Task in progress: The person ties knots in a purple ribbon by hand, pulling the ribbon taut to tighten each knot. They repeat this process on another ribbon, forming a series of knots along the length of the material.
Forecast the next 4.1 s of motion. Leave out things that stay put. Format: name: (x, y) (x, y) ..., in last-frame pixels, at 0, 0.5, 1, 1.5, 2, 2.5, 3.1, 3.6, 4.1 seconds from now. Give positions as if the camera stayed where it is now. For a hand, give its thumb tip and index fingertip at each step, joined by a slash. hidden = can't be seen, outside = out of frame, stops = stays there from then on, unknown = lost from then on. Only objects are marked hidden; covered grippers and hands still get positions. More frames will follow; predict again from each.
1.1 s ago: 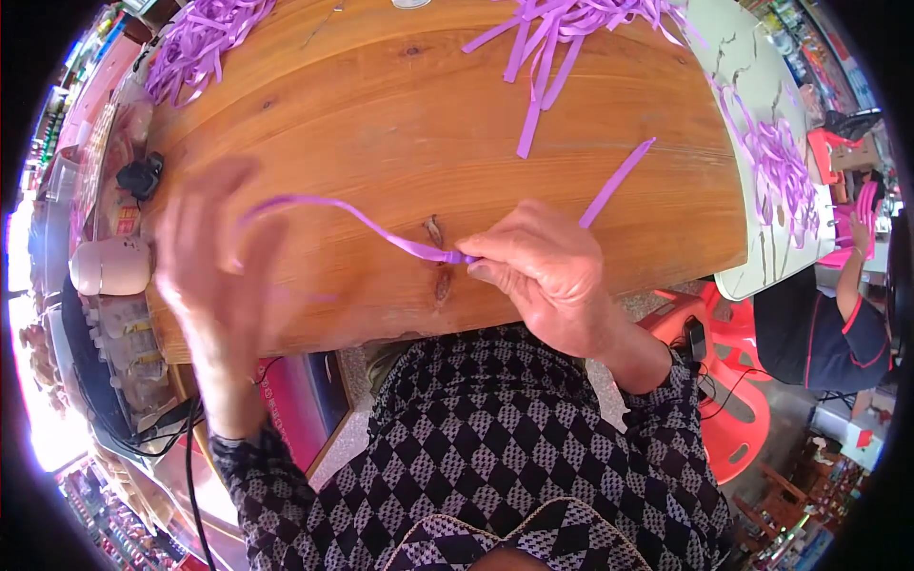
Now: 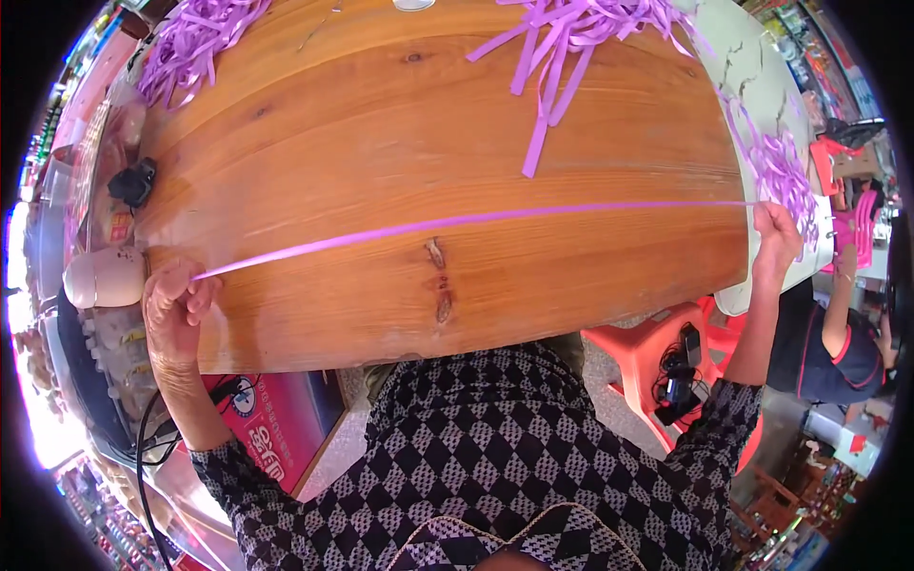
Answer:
purple ribbon: (478, 217) (462, 178) (502, 193) (537, 184) (541, 184) (541, 183) (536, 183) (539, 183) (533, 189)
left hand: (177, 267)/(189, 287) (166, 239)/(172, 226) (368, 250)/(369, 222) (445, 280)/(446, 260) (446, 281)/(451, 266) (455, 286)/(460, 274) (461, 291)/(453, 283) (461, 288)/(459, 268) (455, 287)/(457, 275)
right hand: (757, 206)/(758, 200) (763, 199)/(755, 181) (590, 243)/(583, 210) (477, 307)/(475, 282) (479, 301)/(490, 282) (484, 294)/(491, 277) (475, 294)/(485, 287) (478, 283)/(491, 273) (476, 287)/(485, 268)

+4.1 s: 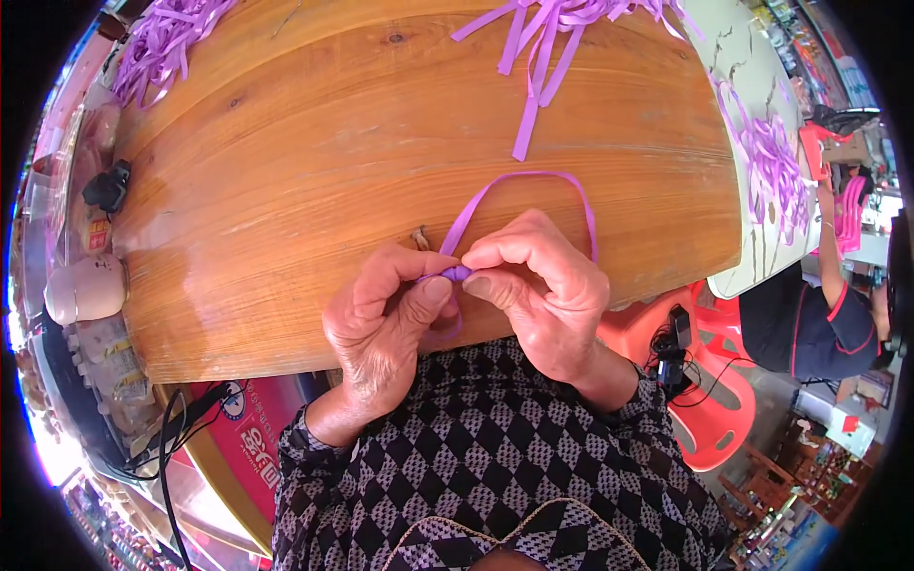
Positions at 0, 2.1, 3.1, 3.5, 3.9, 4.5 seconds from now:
purple ribbon: (526, 173) (520, 178) (516, 181) (520, 180) (523, 183) (582, 193)
left hand: (445, 281)/(446, 268) (458, 299)/(457, 293) (445, 292)/(442, 288) (440, 295)/(445, 284) (434, 274)/(433, 270) (363, 261)/(351, 212)
right hand: (467, 279)/(477, 259) (466, 302)/(476, 287) (457, 304)/(473, 283) (470, 300)/(484, 292) (450, 292)/(463, 275) (749, 138)/(743, 130)

